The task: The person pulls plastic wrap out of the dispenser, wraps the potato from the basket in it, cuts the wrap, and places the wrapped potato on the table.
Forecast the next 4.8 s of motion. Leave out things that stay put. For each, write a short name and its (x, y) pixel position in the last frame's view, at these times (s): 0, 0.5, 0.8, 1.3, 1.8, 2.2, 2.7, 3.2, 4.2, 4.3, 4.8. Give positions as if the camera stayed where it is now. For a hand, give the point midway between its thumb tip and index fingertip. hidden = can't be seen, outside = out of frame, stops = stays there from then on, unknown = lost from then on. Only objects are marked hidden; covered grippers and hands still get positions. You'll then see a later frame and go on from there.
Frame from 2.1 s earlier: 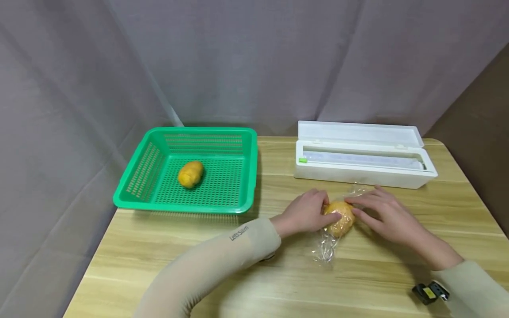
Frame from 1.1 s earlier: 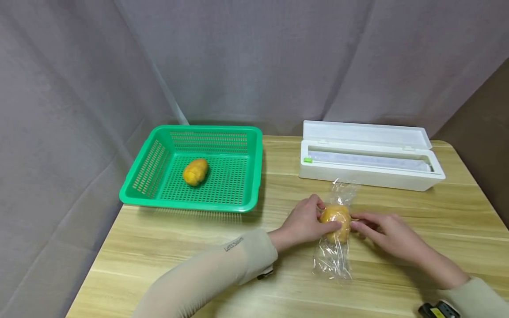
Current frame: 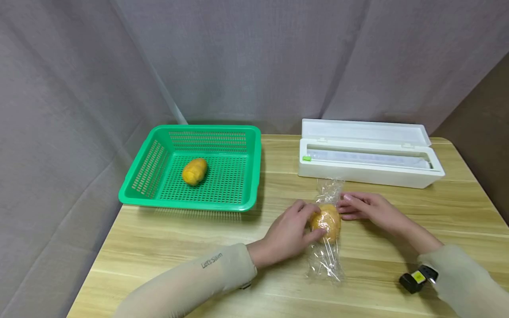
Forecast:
potato in plastic wrap: (325, 223) (327, 224) (328, 223) (329, 221) (329, 222) (327, 222) (327, 225) (328, 224) (331, 224) (333, 224) (331, 234)
left hand: (331, 221) (333, 232) (334, 230) (335, 230) (335, 229) (334, 228) (331, 226) (331, 226) (332, 226) (333, 226) (328, 227)
right hand: (350, 195) (345, 188) (339, 187) (334, 188) (332, 196) (332, 208) (337, 217) (338, 205) (341, 205) (343, 205) (348, 217)

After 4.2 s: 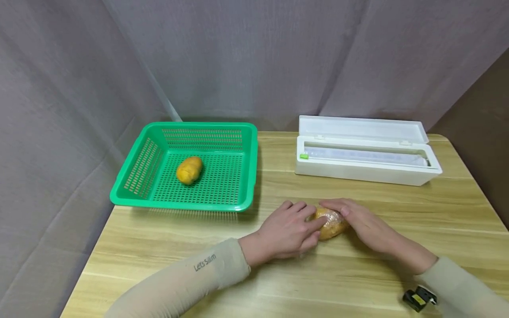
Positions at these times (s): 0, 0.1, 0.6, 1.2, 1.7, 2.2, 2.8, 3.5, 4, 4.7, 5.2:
potato in plastic wrap: (328, 223) (331, 223) (329, 232) (321, 236) (318, 235) stops
left hand: (330, 225) (331, 224) (326, 226) (321, 235) (318, 234) (325, 238) (319, 240) (319, 240) (318, 240) (320, 239) (321, 235)
right hand: (339, 204) (341, 203) (346, 215) (340, 229) (337, 232) (336, 232) (337, 197) (320, 191) (317, 192) (316, 186) (317, 209)

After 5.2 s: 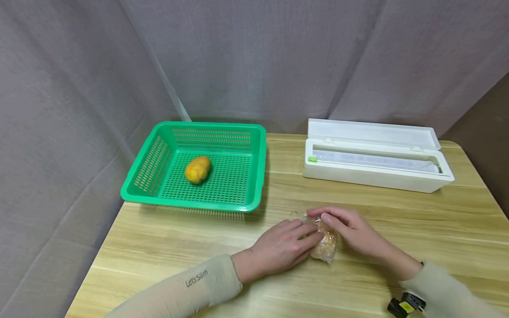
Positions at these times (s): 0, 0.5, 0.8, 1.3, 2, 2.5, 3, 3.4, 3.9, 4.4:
potato in plastic wrap: (322, 239) (321, 239) (321, 240) (325, 241) (323, 238) (325, 234) (323, 231) (322, 228) (310, 216) (286, 203)
left hand: (327, 239) (320, 234) (319, 228) (322, 233) (326, 236) (326, 232) (317, 226) (312, 220) (297, 221) (281, 231)
right hand: (325, 213) (329, 223) (328, 230) (331, 230) (331, 222) (336, 214) (332, 220) (333, 224) (320, 209) (299, 194)

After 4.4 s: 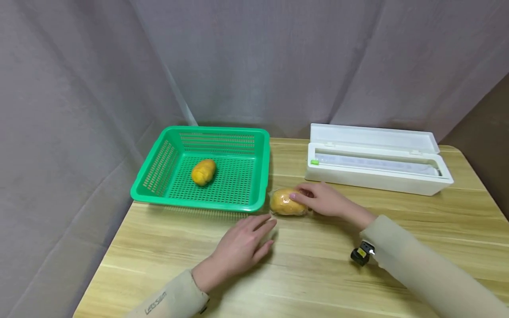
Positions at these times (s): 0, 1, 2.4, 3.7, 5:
potato in plastic wrap: (289, 202) (281, 195) stops
left hand: (283, 231) (289, 237) (345, 164) (344, 168) (348, 167)
right hand: (301, 196) (303, 186) (403, 175) (420, 179) (424, 173)

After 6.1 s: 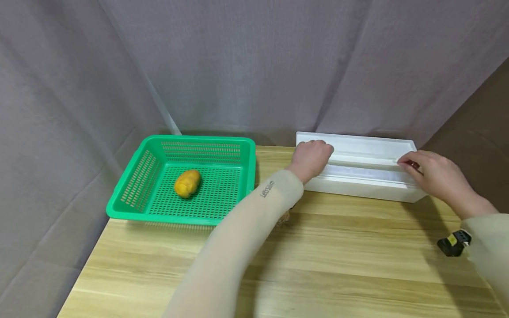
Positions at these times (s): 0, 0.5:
clear plastic wrap sheet: (365, 163) (372, 154)
left hand: (331, 156) (334, 143)
right hand: (407, 166) (418, 155)

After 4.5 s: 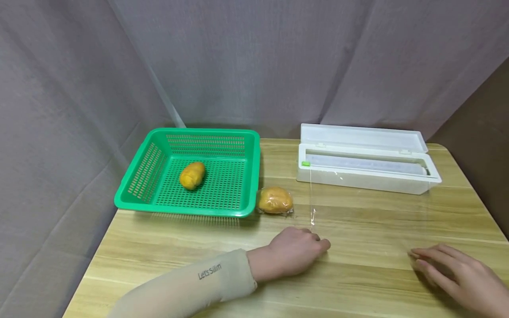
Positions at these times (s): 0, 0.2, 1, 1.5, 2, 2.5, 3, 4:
left hand: (323, 248) (322, 250) (321, 247) (322, 248) (319, 238) (320, 237) (305, 203) (211, 150)
right hand: (421, 258) (420, 259) (421, 263) (409, 236) (403, 229) stops

